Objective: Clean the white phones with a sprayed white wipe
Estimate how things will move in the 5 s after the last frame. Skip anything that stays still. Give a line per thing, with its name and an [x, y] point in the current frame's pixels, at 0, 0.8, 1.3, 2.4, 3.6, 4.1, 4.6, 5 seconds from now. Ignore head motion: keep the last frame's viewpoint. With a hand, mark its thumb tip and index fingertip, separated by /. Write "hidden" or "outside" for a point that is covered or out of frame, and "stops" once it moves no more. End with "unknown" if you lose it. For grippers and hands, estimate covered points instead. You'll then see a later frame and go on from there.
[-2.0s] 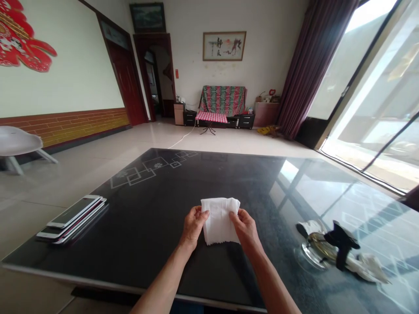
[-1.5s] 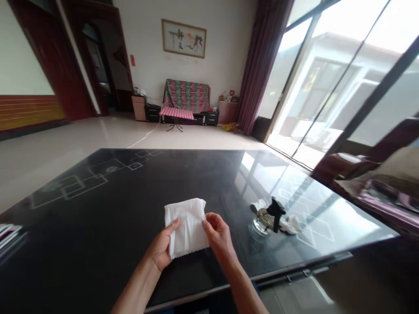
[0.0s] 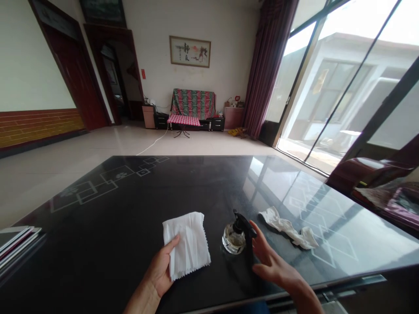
white wipe with zigzag edge: [187, 244] [189, 246] [189, 245] [197, 233] [185, 242] [148, 248] [141, 252] [139, 253]
clear spray bottle with black trigger: [236, 235] [231, 237] [232, 235] [206, 271] [191, 309] outside outside outside
left hand: [183, 237]/[186, 234] [185, 238]/[189, 237] [185, 236]/[189, 236] [199, 243]/[207, 245] [177, 250]/[188, 258] [139, 241]/[151, 238] [127, 245]/[143, 241] [124, 248]/[138, 245]
right hand: [253, 260]/[249, 222] [235, 248]/[239, 219] [236, 244]/[231, 226] [208, 268]/[205, 257] unknown

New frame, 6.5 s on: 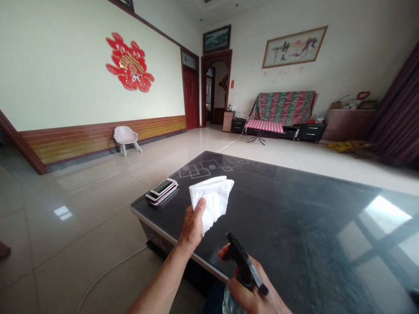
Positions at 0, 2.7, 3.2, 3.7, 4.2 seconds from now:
white wipe with zigzag edge: [211, 199] [222, 225] [223, 222] [223, 218] [237, 206]
clear spray bottle with black trigger: [240, 283] [281, 284] [407, 265] [396, 251] [396, 251]
left hand: [203, 198]/[207, 197] [220, 220]/[222, 215] unknown
right hand: [234, 279]/[227, 255] [279, 269]/[276, 246] [401, 250]/outside unknown

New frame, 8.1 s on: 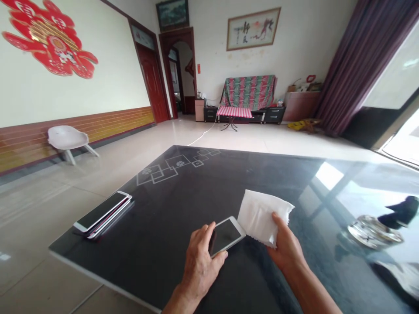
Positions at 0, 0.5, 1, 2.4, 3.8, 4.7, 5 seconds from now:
white wipe with zigzag edge: [263, 218] [272, 218] [281, 220] [284, 252] [240, 240] [238, 229] [239, 224]
white smartphone: [225, 236] [229, 234] [235, 237] [243, 201] stops
left hand: [218, 250]/[214, 223] [229, 246]/[221, 226] [233, 258]/[227, 223] [265, 243]/[276, 255] [239, 249]/[233, 235] [239, 246]/[234, 235] [239, 234]/[236, 225]
right hand: [271, 214]/[269, 212] [279, 214]/[276, 215] [286, 218]/[277, 220] [281, 234]/[269, 229] [258, 258]/[237, 240] [252, 242]/[236, 229] [252, 235]/[237, 224]

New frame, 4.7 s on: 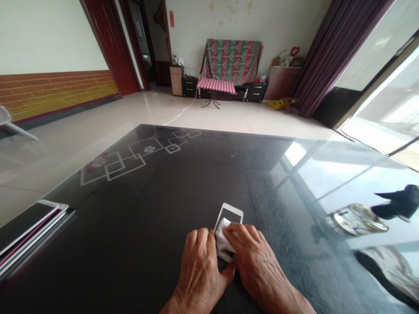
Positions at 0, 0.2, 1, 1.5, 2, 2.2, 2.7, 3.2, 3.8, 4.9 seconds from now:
white wipe with zigzag edge: [223, 236] [225, 228] [225, 211] [229, 194] [236, 191] [236, 190] [239, 212] [241, 195] [238, 210] [230, 188]
left hand: [225, 257]/[219, 245] [225, 240]/[221, 230] [228, 225]/[221, 215] [227, 225]/[221, 212] [229, 224]/[221, 210] [229, 225]/[221, 210] [227, 225]/[221, 212] [229, 223]/[221, 208] [233, 227]/[221, 209] [231, 226]/[221, 211]
right hand: [241, 252]/[221, 237] [240, 242]/[223, 229] [234, 217]/[222, 210] [234, 198]/[224, 193] [245, 195]/[232, 188] [245, 195]/[233, 189] [248, 216]/[235, 206] [249, 200]/[238, 195] [245, 214]/[234, 208] [236, 191]/[227, 187]

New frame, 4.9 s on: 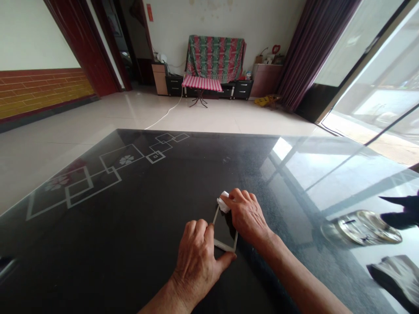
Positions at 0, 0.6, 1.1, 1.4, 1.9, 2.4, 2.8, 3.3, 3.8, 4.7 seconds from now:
white wipe with zigzag edge: [224, 201] [220, 195] [237, 198] [234, 215] [236, 222] [237, 197] [238, 197] [239, 207] [245, 235] [231, 199]
white smartphone: [226, 226] [226, 226] [226, 226] [226, 226] [226, 226] [236, 215] stops
left hand: [228, 252]/[215, 234] [227, 244]/[216, 230] [232, 238]/[219, 225] [228, 238]/[219, 224] [223, 235]/[220, 224] [223, 238]/[225, 228] [223, 236]/[229, 228] [222, 235]/[229, 233] stops
right hand: [231, 205]/[220, 200] [228, 198]/[217, 195] [247, 203]/[233, 197] [242, 220]/[230, 210] [244, 226]/[231, 219] [247, 201]/[233, 193] [246, 201]/[234, 196] [247, 212]/[236, 207] [252, 239]/[239, 230] [239, 203]/[228, 201]

